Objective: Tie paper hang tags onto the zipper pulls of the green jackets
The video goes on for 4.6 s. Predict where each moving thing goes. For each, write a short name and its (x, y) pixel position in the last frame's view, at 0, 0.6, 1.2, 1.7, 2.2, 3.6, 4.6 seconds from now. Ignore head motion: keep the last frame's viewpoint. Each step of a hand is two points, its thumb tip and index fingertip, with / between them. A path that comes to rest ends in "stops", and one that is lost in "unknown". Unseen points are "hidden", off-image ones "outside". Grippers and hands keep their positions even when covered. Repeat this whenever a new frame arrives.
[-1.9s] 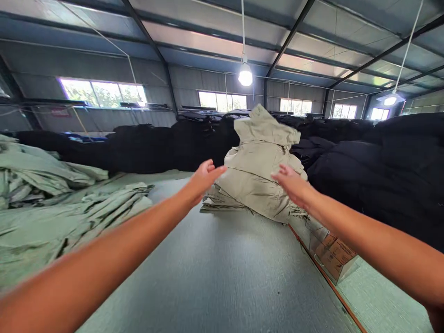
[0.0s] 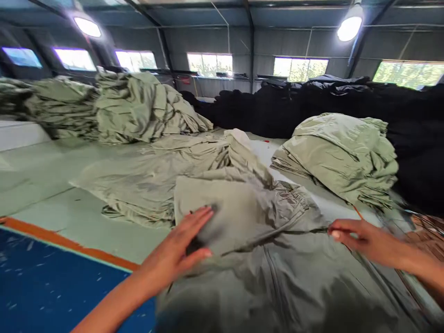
light green jacket: (267, 254) (302, 270) (302, 257) (285, 240) (290, 242) (310, 207) (310, 207)
left hand: (209, 252)/(213, 216) outside/(281, 279) (302, 267)/(308, 253) (272, 238)/(277, 215) unknown
right hand: (333, 250)/(328, 250) outside/(366, 319) (303, 212)/(304, 218) (313, 249)/(306, 227) (302, 214)/(297, 210) outside outside/(432, 236)

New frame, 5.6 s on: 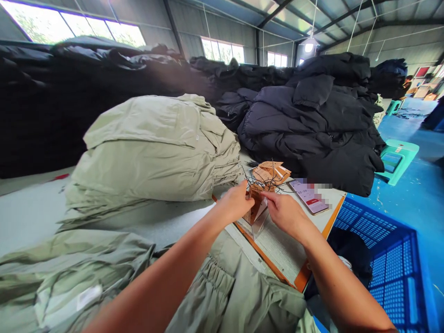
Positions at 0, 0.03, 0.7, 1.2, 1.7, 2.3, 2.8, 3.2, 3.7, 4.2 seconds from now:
paper hang tag set with black string: hidden hidden hidden (261, 197) (255, 203) (252, 200) (251, 199) (250, 198) stops
right hand: (269, 202)/(259, 195) (269, 201)/(260, 195) (275, 200)/(265, 197) (265, 196)/(265, 203) (271, 196)/(271, 204) (275, 196)/(280, 204) (277, 193)/(280, 201) (276, 194)/(280, 201) (270, 194)/(271, 199) (266, 198)/(266, 200)

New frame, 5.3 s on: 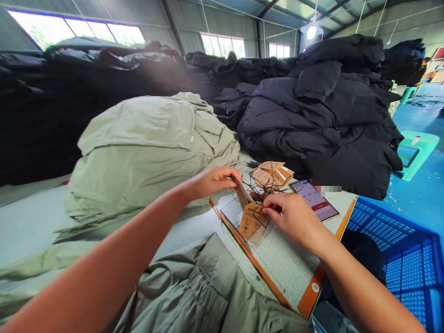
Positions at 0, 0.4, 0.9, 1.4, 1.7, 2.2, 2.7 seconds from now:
paper hang tag set with black string: (242, 194) (242, 190) (233, 188) (231, 194) (233, 194) (214, 201) (196, 304)
left hand: (237, 187)/(241, 187) (237, 181)/(239, 178) (233, 178)/(230, 175) (231, 184)/(227, 181) (231, 186)/(228, 183) (202, 192)/(201, 189) outside/(112, 327)
right hand: (266, 211)/(264, 214) (273, 209)/(262, 211) (274, 208)/(263, 210) (268, 202)/(265, 202) (247, 194)/(246, 193) (242, 199)/(242, 195) (156, 308)/(177, 322)

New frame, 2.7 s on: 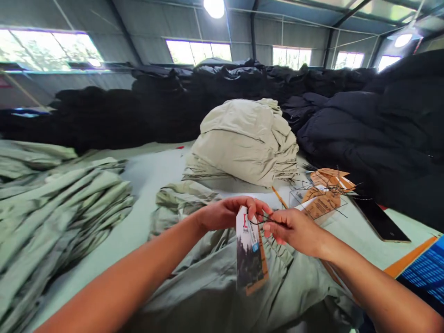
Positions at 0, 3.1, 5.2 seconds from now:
paper hang tag set with black string: (250, 252) (235, 269) (235, 269)
right hand: (263, 225)/(270, 240) (404, 220)/(382, 200) (412, 233)/(390, 221)

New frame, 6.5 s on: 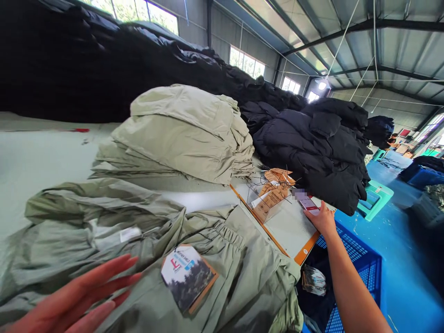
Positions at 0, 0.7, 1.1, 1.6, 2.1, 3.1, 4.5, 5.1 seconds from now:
paper hang tag set with black string: (189, 278) (189, 278) (189, 278) (193, 283) (193, 283) (153, 286) (175, 257) (172, 264)
right hand: (305, 210)/(321, 202) (209, 249)/(195, 250) (185, 252)/(181, 248) (196, 244)/(193, 246) (213, 257)/(212, 257) (125, 242)/(129, 232) (175, 212)/(176, 217) (168, 215)/(176, 224)

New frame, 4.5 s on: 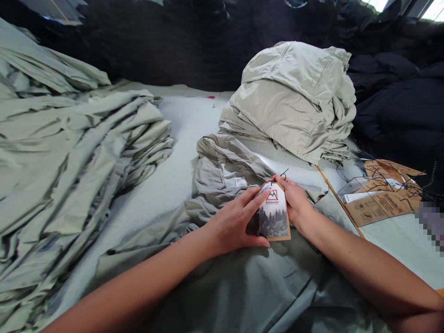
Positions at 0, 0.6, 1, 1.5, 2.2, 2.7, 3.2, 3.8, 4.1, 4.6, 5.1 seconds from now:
light green jacket: (243, 264) (243, 264) (243, 264) (237, 247) (232, 232) (233, 234) (233, 233) (236, 231) stops
paper hang tag set with black string: (274, 213) (276, 219) (273, 218) (274, 244) (268, 236) (267, 233) (270, 231) (270, 231) (267, 226) (269, 225) (274, 228)
left hand: (267, 247)/(271, 191) (257, 212)/(269, 200) (242, 194)/(263, 204) unknown
right hand: (273, 174)/(275, 179) (270, 174)/(273, 184) (267, 177)/(272, 186) (258, 203)/(257, 203) (253, 192)/(254, 191) (253, 191)/(249, 185) (258, 189)/(255, 188) (256, 189)/(249, 184) (253, 183)/(245, 185) (249, 186)/(243, 190) (250, 188)/(250, 196)

